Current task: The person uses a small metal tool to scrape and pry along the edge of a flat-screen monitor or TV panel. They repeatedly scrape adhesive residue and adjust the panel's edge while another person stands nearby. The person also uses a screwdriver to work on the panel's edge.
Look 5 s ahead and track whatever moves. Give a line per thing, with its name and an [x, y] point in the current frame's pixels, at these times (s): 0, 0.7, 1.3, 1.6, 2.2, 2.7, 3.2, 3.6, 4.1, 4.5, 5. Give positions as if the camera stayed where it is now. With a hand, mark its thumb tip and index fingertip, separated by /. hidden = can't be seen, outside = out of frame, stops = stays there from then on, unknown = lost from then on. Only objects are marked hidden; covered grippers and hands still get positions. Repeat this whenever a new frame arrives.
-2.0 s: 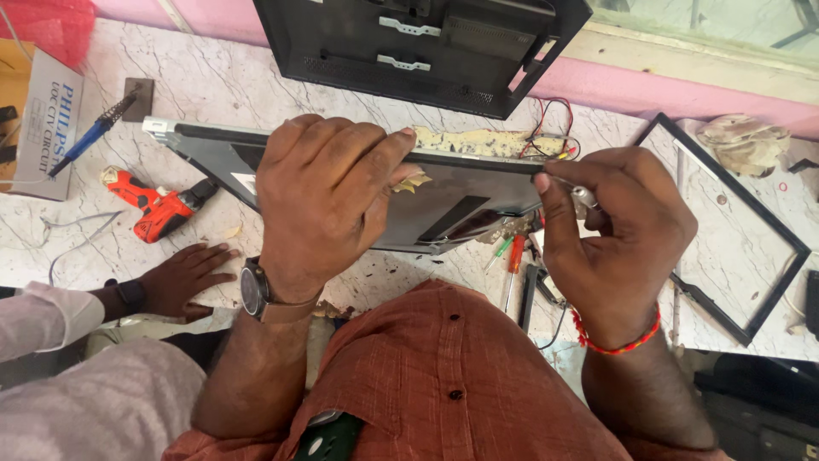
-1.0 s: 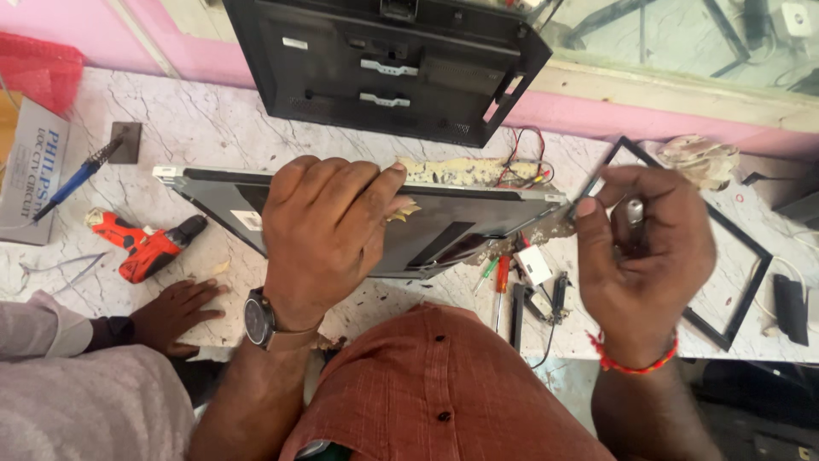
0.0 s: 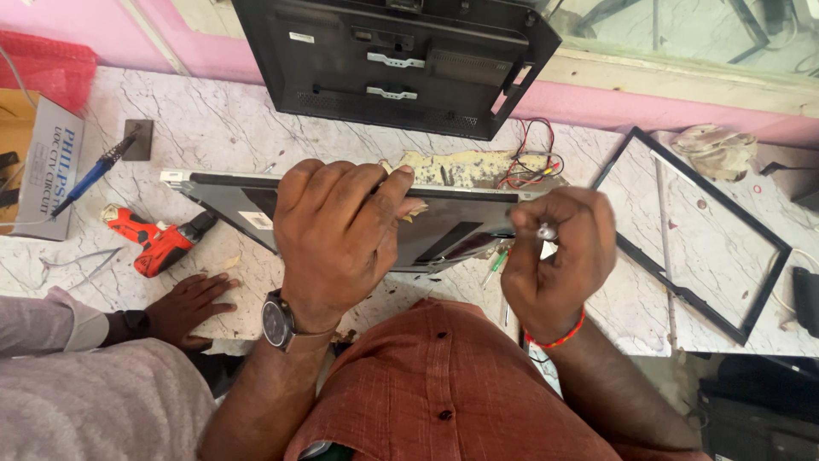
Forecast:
flat grey LCD panel: [399, 228] [411, 212] [347, 215] [335, 221] [369, 231] [331, 255] [325, 251] [333, 246] [339, 248] [344, 249] [348, 244]
small silver metal tool: [544, 233] [611, 236] [590, 279] [580, 266] hidden hidden hidden hidden hidden hidden hidden
green-handled screwdriver: [496, 264] [496, 264] [496, 264] [496, 264] [489, 259] [492, 257] [472, 299] [423, 267] stops
left hand: [419, 198]/[407, 170] [404, 191]/[396, 165] [293, 215]/[289, 206] [266, 219]/[271, 217] [356, 214]/[340, 175] [337, 224]/[322, 192] [307, 200]/[317, 194] [320, 198]/[324, 198] [327, 194]/[330, 197] [337, 194]/[333, 200] [325, 203]/[342, 197]
right hand: [521, 216]/[519, 215] [578, 227]/[584, 231] [572, 278]/[574, 280] [587, 265]/[590, 252] [470, 262]/[487, 264] [475, 254]/[475, 259] [442, 273]/[455, 270] [392, 232]/[400, 234] [397, 220]/[407, 222] [396, 221]/[409, 227] [394, 225]/[410, 229]

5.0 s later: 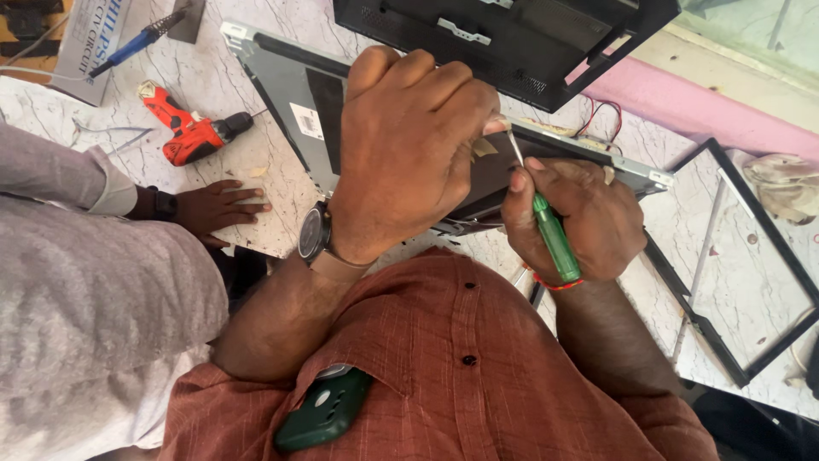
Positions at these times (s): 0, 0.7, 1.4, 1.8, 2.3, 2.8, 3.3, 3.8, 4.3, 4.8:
flat grey LCD panel: [473, 169] [475, 168] [476, 171] [476, 162] [485, 159] [515, 164] [527, 171] [531, 174] [539, 174] [513, 167]
green-handled screwdriver: [544, 215] [544, 215] [603, 238] [623, 298] [580, 235] [602, 227] [616, 239] [631, 236] [740, 280] [702, 299]
left hand: [461, 119]/[487, 115] [474, 113]/[488, 119] [464, 112]/[483, 118] [459, 105]/[482, 111] [482, 102]/[506, 105] [516, 108]/[524, 112] [507, 126]/[539, 115] [515, 135]/[544, 119] [524, 142]/[548, 125] [519, 119]/[525, 100]
right hand: [520, 163]/[537, 173] [521, 167]/[539, 177] [596, 192]/[592, 206] [598, 261]/[609, 253] [559, 213]/[568, 183] [579, 180]/[588, 155] [594, 188]/[604, 163] [621, 208]/[626, 173] [716, 236]/[722, 207] [690, 247]/[698, 221]

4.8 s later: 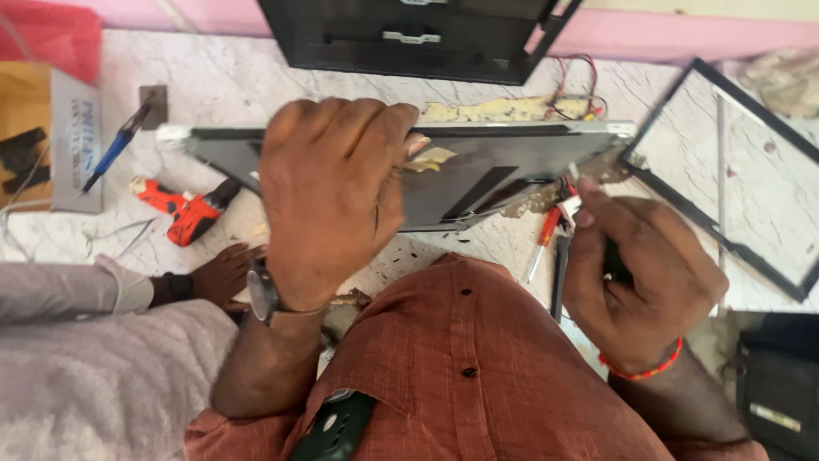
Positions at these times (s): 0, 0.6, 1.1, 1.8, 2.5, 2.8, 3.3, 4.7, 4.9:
flat grey LCD panel: [412, 177] [405, 147] [457, 161] [475, 155] [445, 164] [443, 162] [464, 160] [456, 171] [461, 172]
green-handled screwdriver: [612, 254] [393, 210] [360, 191] [368, 198] [529, 132] [493, 233] [350, 213] [318, 197] [319, 200]
left hand: [401, 132]/[399, 114] [207, 110]/[274, 102] [249, 117]/[321, 112] [262, 110]/[322, 105] [257, 117]/[311, 110] [231, 125]/[286, 117] [219, 120]/[283, 115] [200, 131]/[272, 122] [205, 129]/[277, 119]
right hand: [596, 203]/[591, 178] [377, 181]/[349, 160] [344, 165]/[310, 138] [350, 166]/[314, 134] [509, 85]/[478, 84] [470, 200]/[462, 180] [327, 182]/[294, 162] [278, 166]/[245, 157] [279, 166]/[241, 156]

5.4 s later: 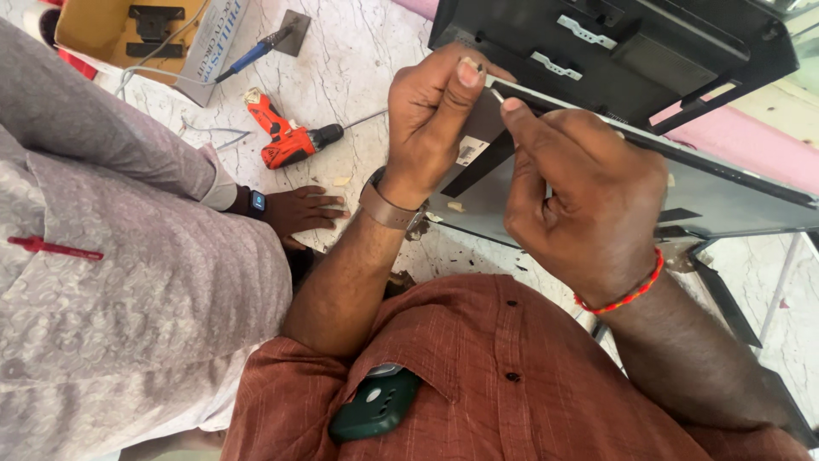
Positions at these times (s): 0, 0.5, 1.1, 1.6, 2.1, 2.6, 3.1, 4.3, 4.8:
flat grey LCD panel: [672, 192] [710, 197] [606, 185] [621, 180] [594, 184] [596, 182] [619, 186] [595, 188] [601, 191]
green-handled screwdriver: [541, 173] [580, 192] [655, 227] [715, 334] [645, 227] [646, 228] [676, 240] [690, 258] [687, 255]
left hand: [471, 69]/[503, 89] [482, 73]/[507, 88] [470, 82]/[492, 96] [449, 94]/[468, 101] [499, 107]/[489, 97] [497, 105]/[490, 99] [493, 108]/[480, 105] [468, 101]/[451, 98] [472, 108]/[458, 102]
right hand: [528, 138]/[509, 102] [567, 154]/[553, 120] [656, 187]/[642, 158] [706, 290]/[714, 268] [634, 190]/[635, 159] [634, 186]/[633, 155] [668, 198]/[667, 167] [680, 221]/[685, 193] [679, 210]/[684, 180]

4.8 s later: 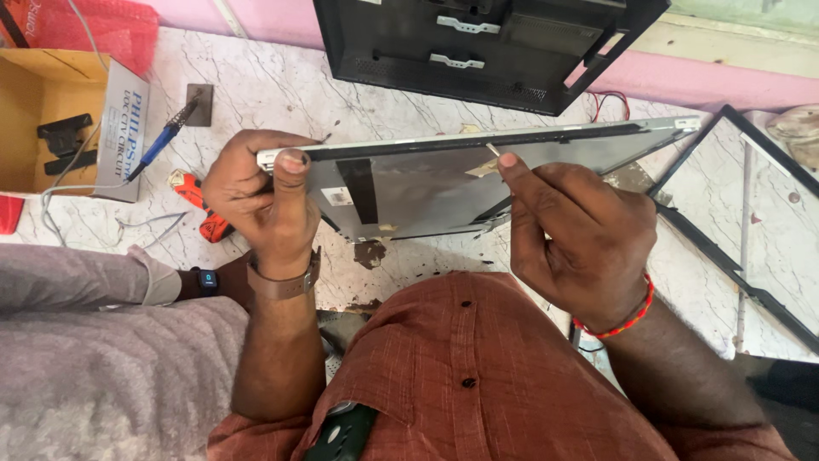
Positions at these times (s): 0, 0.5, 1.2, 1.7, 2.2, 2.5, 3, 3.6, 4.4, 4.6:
flat grey LCD panel: [461, 182] [457, 183] [455, 187] [445, 173] [471, 170] [453, 175] [458, 177] [400, 193] [431, 186] [434, 178]
green-handled screwdriver: [540, 225] [608, 219] [711, 213] [584, 227] [363, 228] [345, 224] [351, 228] [433, 214] [603, 195] [645, 190]
left hand: [295, 150]/[296, 142] [294, 159]/[294, 151] [291, 161]/[294, 160] [259, 148]/[291, 137] [239, 144]/[302, 135] [238, 146]/[301, 133] [242, 144]/[303, 135] [243, 144]/[297, 138] [239, 154]/[284, 147] [245, 152]/[283, 147]
right hand: [525, 183]/[508, 157] [586, 174]/[569, 147] [695, 172]/[686, 167] [554, 184]/[549, 172] [344, 196]/[306, 173] [322, 192]/[283, 168] [336, 192]/[289, 161] [420, 184]/[383, 152] [577, 153]/[564, 130] [620, 150]/[609, 136]

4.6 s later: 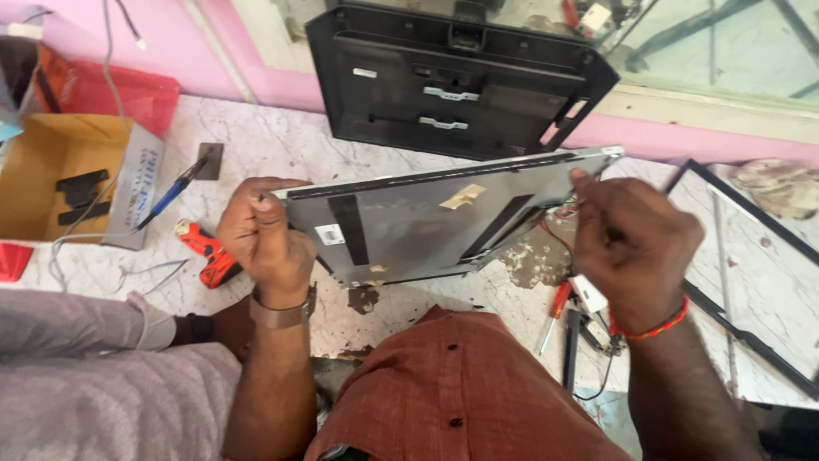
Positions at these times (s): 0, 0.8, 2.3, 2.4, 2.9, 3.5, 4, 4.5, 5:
flat grey LCD panel: [429, 220] [429, 226] [455, 210] [454, 210] [442, 220] [425, 220] [408, 234] [404, 233] [414, 214]
green-handled screwdriver: [612, 230] [634, 202] hidden hidden hidden [574, 220] [574, 217] [563, 223] [572, 199]
left hand: [262, 197]/[293, 193] [260, 193]/[294, 183] [303, 257]/[303, 261] [298, 271]/[304, 269] [292, 307]/[293, 314] [296, 281]/[288, 292] [262, 287]/[240, 234] [270, 253]/[282, 265] [313, 254]/[315, 246]
right hand: [588, 197]/[578, 185] [611, 191]/[609, 182] [511, 185]/[524, 208] [515, 187]/[529, 210] [492, 194]/[513, 218] [544, 206]/[568, 234] [554, 211]/[557, 224] [543, 219]/[541, 216] [546, 191]/[552, 202]

